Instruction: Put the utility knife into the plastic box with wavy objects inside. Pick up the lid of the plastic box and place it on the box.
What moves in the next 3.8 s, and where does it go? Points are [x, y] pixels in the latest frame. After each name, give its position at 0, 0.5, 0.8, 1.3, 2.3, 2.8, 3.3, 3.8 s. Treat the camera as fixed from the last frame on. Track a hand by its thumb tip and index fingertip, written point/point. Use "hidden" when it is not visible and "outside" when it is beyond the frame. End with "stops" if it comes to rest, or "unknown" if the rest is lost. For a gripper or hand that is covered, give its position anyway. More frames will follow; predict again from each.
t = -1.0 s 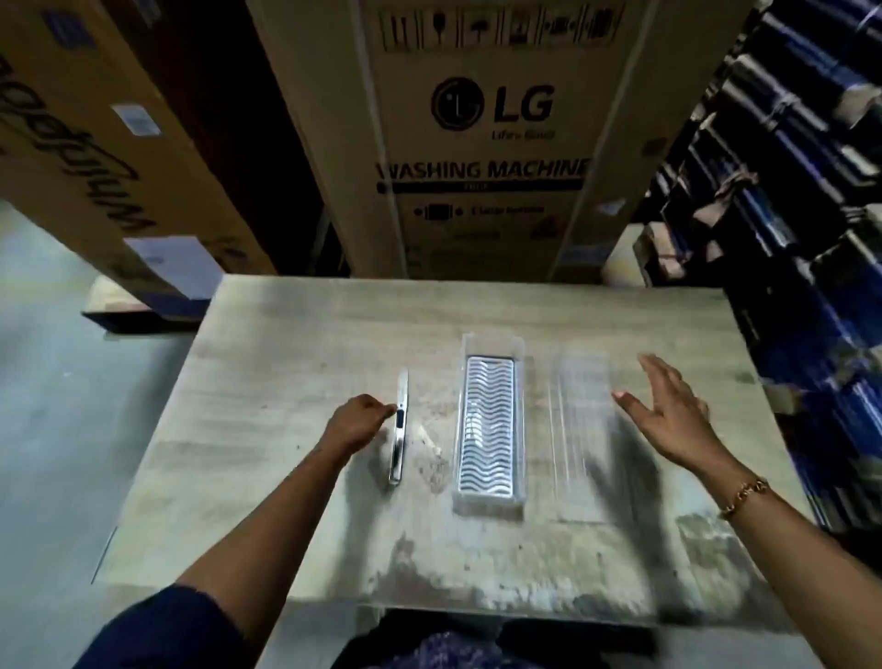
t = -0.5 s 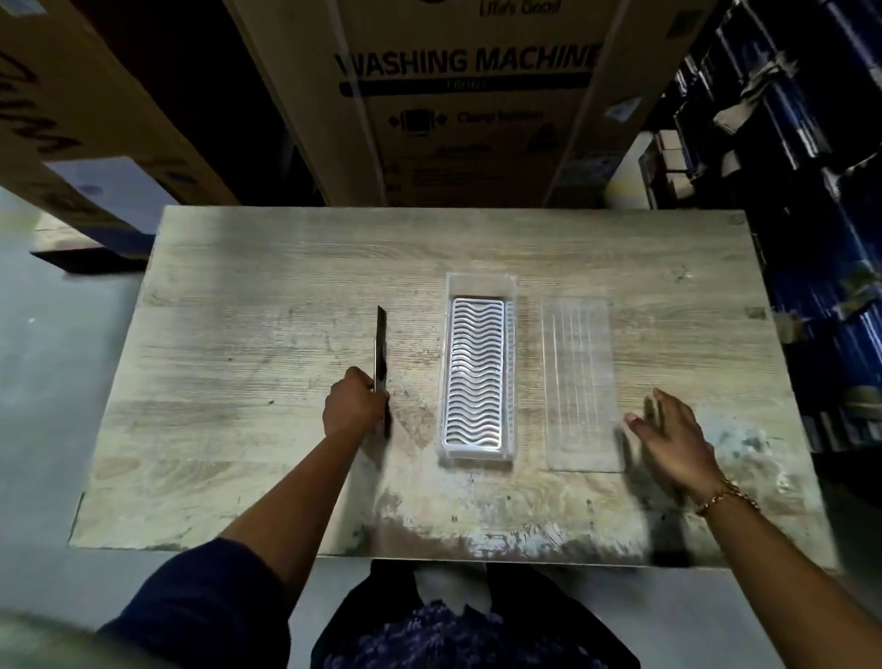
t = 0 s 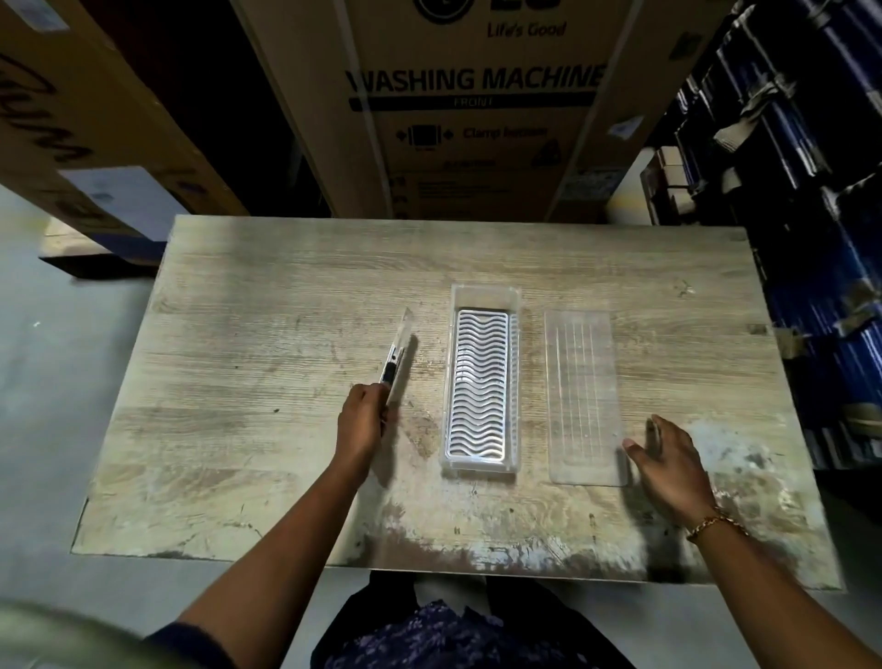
silver utility knife: [393, 367] [385, 378] [392, 382] [435, 390] [479, 395] stops
clear plastic lid: [584, 396] [584, 396] [584, 396] [584, 396] [583, 396] [501, 365] [483, 377] [482, 377]
left hand: [383, 382]/[384, 407] [384, 385]/[391, 397] [389, 402]/[401, 387] [438, 398]/[433, 372] [434, 430]/[432, 414] [460, 383]/[458, 355] [441, 395]/[449, 378] [446, 435]/[452, 331]
right hand: [626, 443]/[651, 421] [622, 450]/[647, 423] [622, 452]/[647, 426] [623, 455]/[648, 427] [586, 426]/[616, 422] [529, 393]/[531, 376] [505, 403]/[516, 411] [506, 448]/[512, 341]

